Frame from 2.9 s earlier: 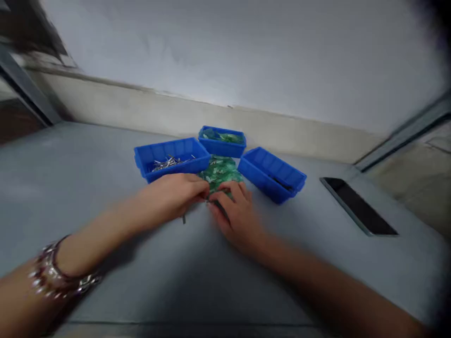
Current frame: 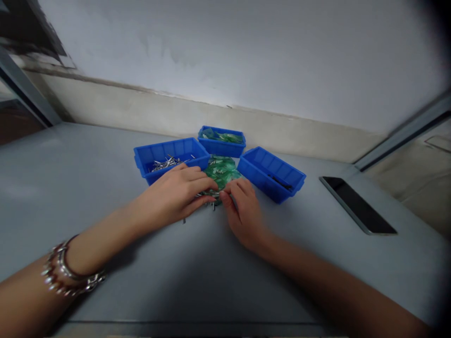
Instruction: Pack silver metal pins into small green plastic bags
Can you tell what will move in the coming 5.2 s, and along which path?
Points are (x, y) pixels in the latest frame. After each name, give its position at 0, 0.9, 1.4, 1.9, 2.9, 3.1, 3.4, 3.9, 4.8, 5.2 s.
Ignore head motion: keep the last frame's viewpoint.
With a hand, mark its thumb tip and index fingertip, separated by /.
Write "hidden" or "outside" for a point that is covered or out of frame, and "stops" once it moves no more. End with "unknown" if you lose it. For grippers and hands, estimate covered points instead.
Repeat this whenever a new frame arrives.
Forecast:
silver metal pin: (184, 221) hidden hidden hidden (188, 217) (188, 216) (193, 215) (200, 213) (212, 209) (213, 205)
silver metal pin: hidden hidden hidden hidden (184, 216) (184, 216) (184, 216) (183, 211) (202, 211) (200, 211)
left hand: (213, 196)/(214, 193) (216, 195)/(221, 190) (215, 192)/(221, 189) (216, 190)/(217, 191) (170, 158)/(165, 165) (171, 160)/(166, 169) (168, 163)/(166, 170) (165, 165)/(164, 173) (165, 165)/(167, 172) (172, 159)/(170, 165)
right hand: (224, 191)/(220, 203) (221, 192)/(216, 201) (219, 192)/(216, 201) (220, 191)/(218, 202) (184, 290)/(177, 247) (183, 294)/(175, 251) (182, 290)/(183, 250) (190, 265)/(180, 237) (207, 237)/(206, 244) (211, 230)/(203, 238)

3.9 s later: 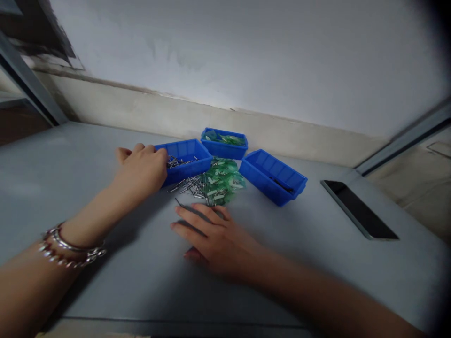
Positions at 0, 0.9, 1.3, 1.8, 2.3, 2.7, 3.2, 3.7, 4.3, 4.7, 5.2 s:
silver metal pin: (196, 206) (208, 203) (208, 199) (208, 193) (208, 187) stops
silver metal pin: (178, 202) (198, 205) stops
left hand: (163, 159)/(162, 167) (163, 159)/(165, 166) (170, 153)/(168, 159) (175, 155)/(173, 155) (207, 187)/(212, 186) (208, 193)/(202, 197) (207, 187)/(204, 192) (210, 188)/(208, 191) (209, 181)/(206, 189) (212, 186)/(211, 186) (211, 186)/(210, 189)
right hand: (182, 254)/(175, 227) (201, 229)/(200, 237) (205, 222)/(197, 230) (222, 210)/(203, 207) (220, 198)/(208, 198) (217, 191)/(208, 193) (217, 181)/(221, 197) (214, 182)/(217, 199) (216, 182)/(221, 199) (215, 182)/(220, 200) (216, 183)/(217, 196)

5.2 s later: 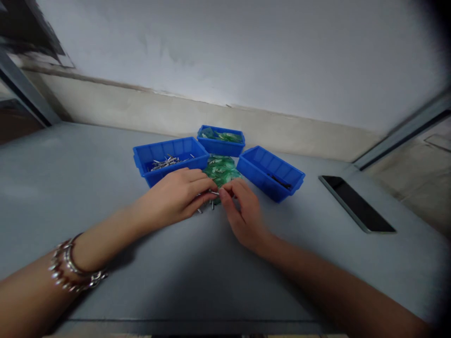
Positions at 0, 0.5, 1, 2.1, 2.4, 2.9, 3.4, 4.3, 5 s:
silver metal pin: (199, 210) (199, 210) (199, 210) (199, 210) (199, 210) (199, 210) (199, 207) (208, 203) (211, 197)
left hand: (216, 194)/(214, 195) (214, 194)/(214, 195) (216, 192)/(214, 194) (175, 164)/(166, 171) (175, 164)/(167, 168) (177, 163)/(170, 161) (200, 209)/(203, 206) (201, 200)/(199, 205) (210, 199)/(210, 198)
right hand: (221, 190)/(222, 203) (221, 190)/(221, 203) (224, 189)/(222, 196) (211, 222)/(207, 211) (212, 221)/(209, 213) (215, 215)/(213, 208) (211, 208)/(211, 202) (210, 206)/(211, 201) (219, 195)/(215, 202)

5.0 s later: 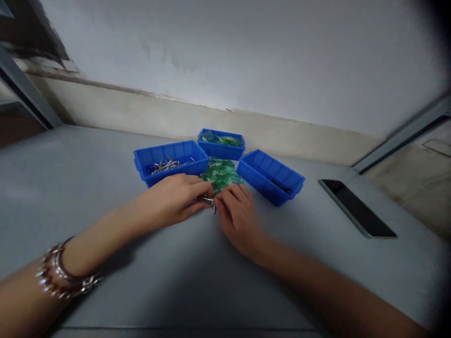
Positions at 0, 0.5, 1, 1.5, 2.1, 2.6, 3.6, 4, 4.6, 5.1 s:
silver metal pin: (209, 200) (208, 198) (208, 198) (210, 198) (208, 185) hidden hidden hidden hidden hidden
left hand: (207, 203)/(208, 201) (209, 201)/(209, 202) (209, 199)/(209, 202) (209, 198)/(210, 201) (207, 185)/(205, 187) (162, 161)/(157, 165) (163, 169)/(157, 171) (198, 208)/(195, 204) (189, 200)/(188, 192) (188, 197)/(187, 203)
right hand: (216, 198)/(212, 206) (216, 200)/(213, 206) (216, 198)/(213, 205) (216, 198)/(214, 205) (221, 197)/(219, 189) (214, 219)/(206, 213) (213, 220)/(209, 215) (209, 214)/(206, 211) stops

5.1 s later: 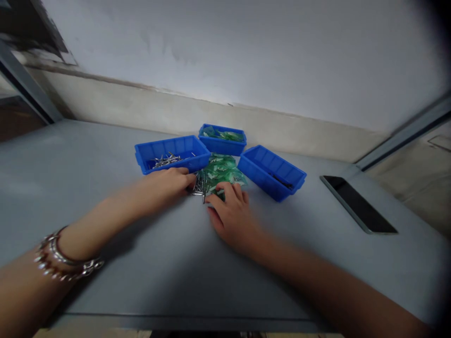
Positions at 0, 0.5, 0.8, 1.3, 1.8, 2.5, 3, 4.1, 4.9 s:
silver metal pin: hidden hidden (200, 197) (204, 198) (205, 191) (209, 188) (212, 188) hidden hidden
left hand: (188, 189)/(188, 195) (187, 189)/(187, 195) (192, 196)/(192, 199) (202, 197)/(202, 202) (204, 193)/(205, 195) (207, 187)/(207, 189) (209, 189)/(207, 190) (157, 145)/(151, 136) (200, 195)/(198, 193)
right hand: (209, 207)/(206, 204) (210, 206)/(206, 203) (209, 203)/(209, 197) (209, 201)/(206, 201) (216, 192)/(214, 198) (218, 190)/(214, 197) (222, 188)/(219, 198) (224, 205)/(216, 200) (218, 202)/(208, 200)

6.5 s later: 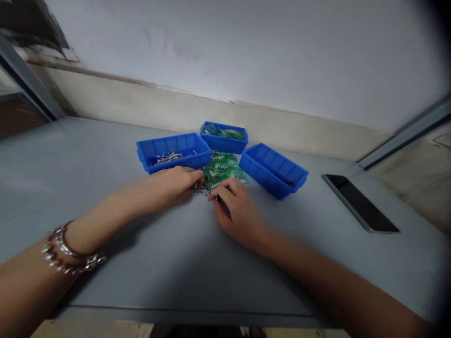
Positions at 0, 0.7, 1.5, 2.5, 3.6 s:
silver metal pin: (202, 192) (207, 194) (209, 193) (211, 187) hidden
left hand: (194, 188)/(195, 193) (204, 191)/(206, 196) (207, 196)/(205, 199) (211, 189)/(209, 191) unknown
right hand: (217, 200)/(208, 201) (211, 196)/(209, 198) (210, 193)/(210, 197) (216, 186)/(213, 192) (221, 205)/(214, 203)

